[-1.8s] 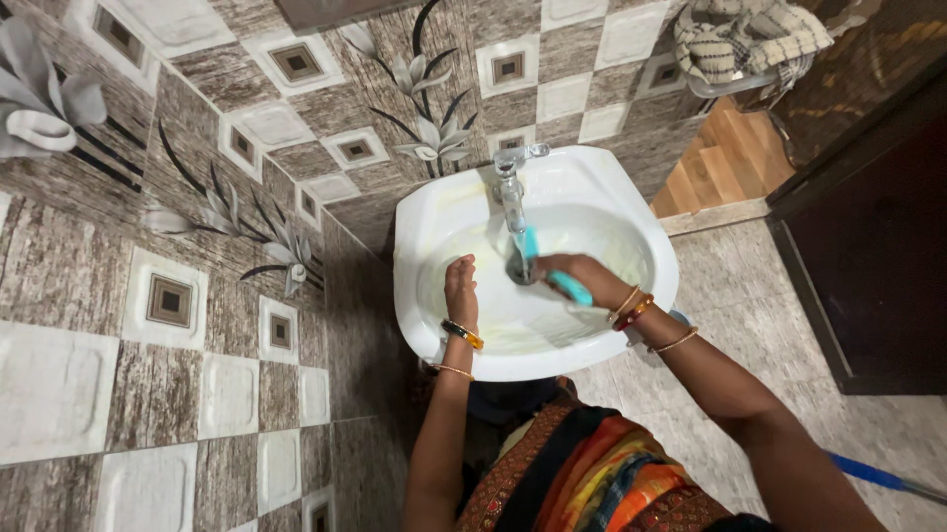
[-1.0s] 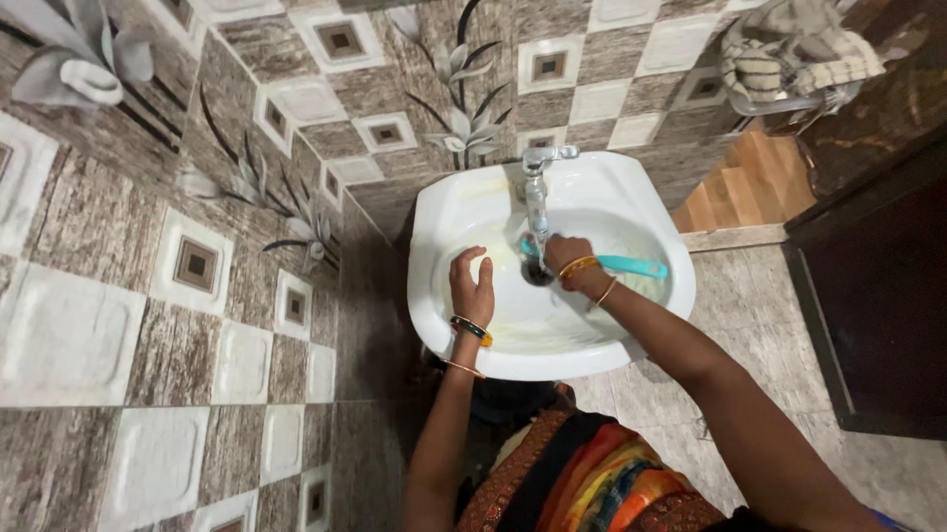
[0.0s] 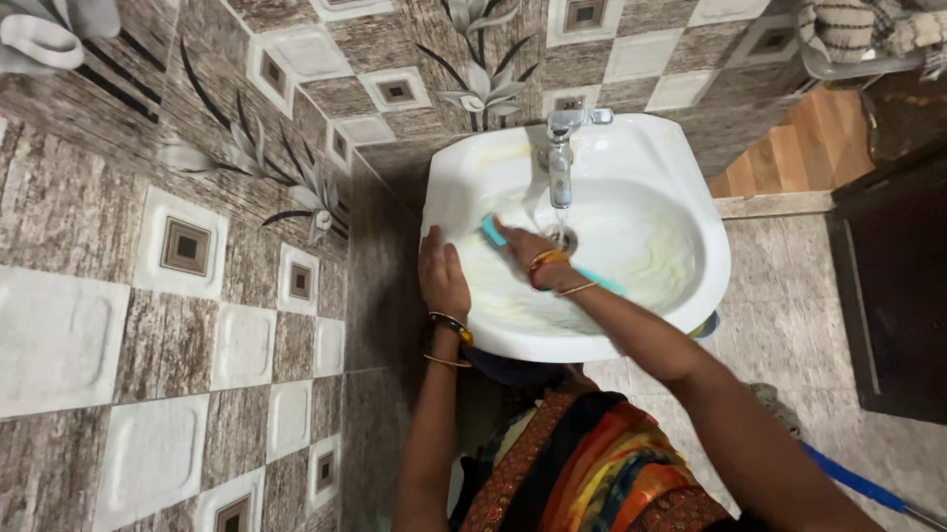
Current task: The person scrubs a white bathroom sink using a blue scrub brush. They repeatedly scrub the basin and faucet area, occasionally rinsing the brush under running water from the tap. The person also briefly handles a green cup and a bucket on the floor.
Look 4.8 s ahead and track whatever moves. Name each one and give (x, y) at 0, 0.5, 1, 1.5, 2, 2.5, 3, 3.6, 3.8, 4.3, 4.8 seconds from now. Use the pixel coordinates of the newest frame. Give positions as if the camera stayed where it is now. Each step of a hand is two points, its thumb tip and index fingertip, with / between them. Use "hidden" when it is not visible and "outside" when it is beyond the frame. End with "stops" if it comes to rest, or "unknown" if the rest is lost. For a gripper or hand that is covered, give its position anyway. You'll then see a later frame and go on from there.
turquoise-blue scrub brush: (555, 262) (595, 261) (621, 236) (543, 285) (585, 274) (598, 285) (606, 272) (646, 224) (584, 256) (604, 268) (623, 251)
left hand: (449, 247)/(436, 227) (435, 252)/(434, 233) (438, 253)/(439, 239) (434, 255)/(438, 240) (429, 257)/(437, 243) (431, 255)/(439, 240) (433, 255)/(443, 240) (438, 254)/(444, 241) stops
right hand: (504, 246)/(494, 212) (552, 257)/(530, 228) (560, 256)/(560, 237) (493, 289)/(474, 260) (538, 291)/(510, 268) (546, 319)/(515, 298) (544, 305)/(523, 281) (575, 240)/(566, 221) (529, 283)/(515, 264) (547, 300)/(531, 281) (563, 272)/(542, 252)

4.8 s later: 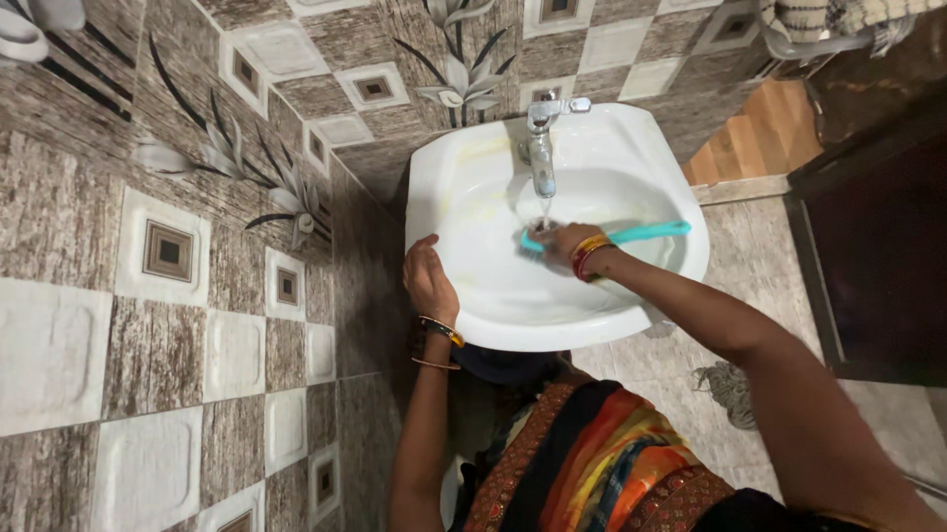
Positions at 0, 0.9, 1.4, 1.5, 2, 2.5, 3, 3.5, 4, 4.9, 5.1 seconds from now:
turquoise-blue scrub brush: (607, 236) (603, 220) (660, 195) (631, 208) (683, 231) (619, 237) (530, 288) (562, 266) (618, 237) (562, 281) (587, 260)
left hand: (430, 249)/(436, 238) (432, 252)/(439, 241) (432, 249)/(440, 240) (434, 249)/(442, 239) (428, 248)/(437, 238) (439, 246)/(443, 238) (395, 273)/(399, 247) (397, 272)/(403, 248) (398, 272)/(410, 250) (404, 269)/(415, 247) (408, 267)/(419, 248)
right hand: (551, 262)/(528, 244) (544, 230)/(535, 206) (618, 225)/(592, 201) (588, 219)/(568, 196) (606, 281)/(607, 270) (560, 257)/(544, 246) (463, 289)/(454, 252) (522, 249)/(517, 214) (566, 232)/(558, 217) (509, 303)/(489, 275) (527, 272)/(504, 252)

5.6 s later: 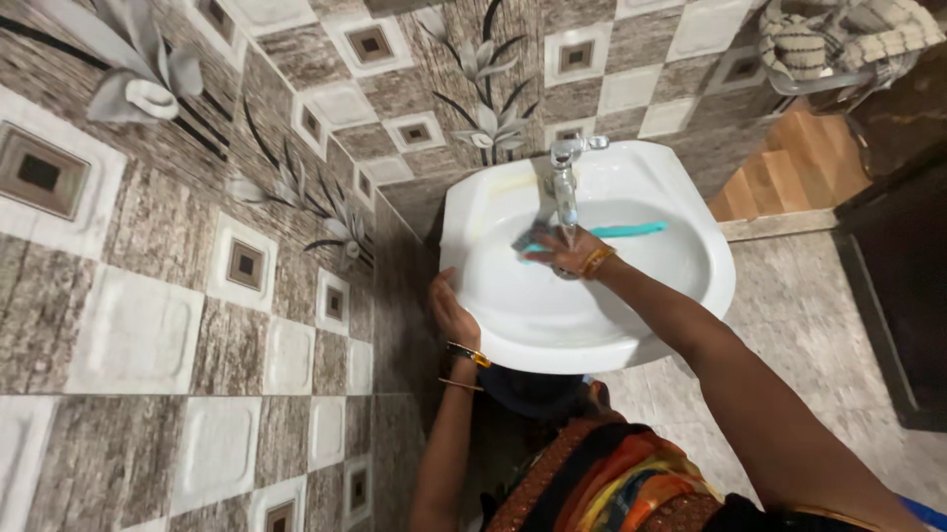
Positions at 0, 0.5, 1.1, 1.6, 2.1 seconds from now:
turquoise-blue scrub brush: (595, 235) (632, 258) (570, 237) (610, 262) (600, 270)
left hand: (441, 285)/(450, 270) (446, 282)/(456, 271) (450, 282)/(462, 272) (448, 281)/(461, 269) (525, 245)/(525, 236)
right hand: (530, 257)/(528, 232) (585, 266)/(572, 253) (535, 250)/(505, 242) (546, 257)/(542, 247) (568, 228)/(561, 228)

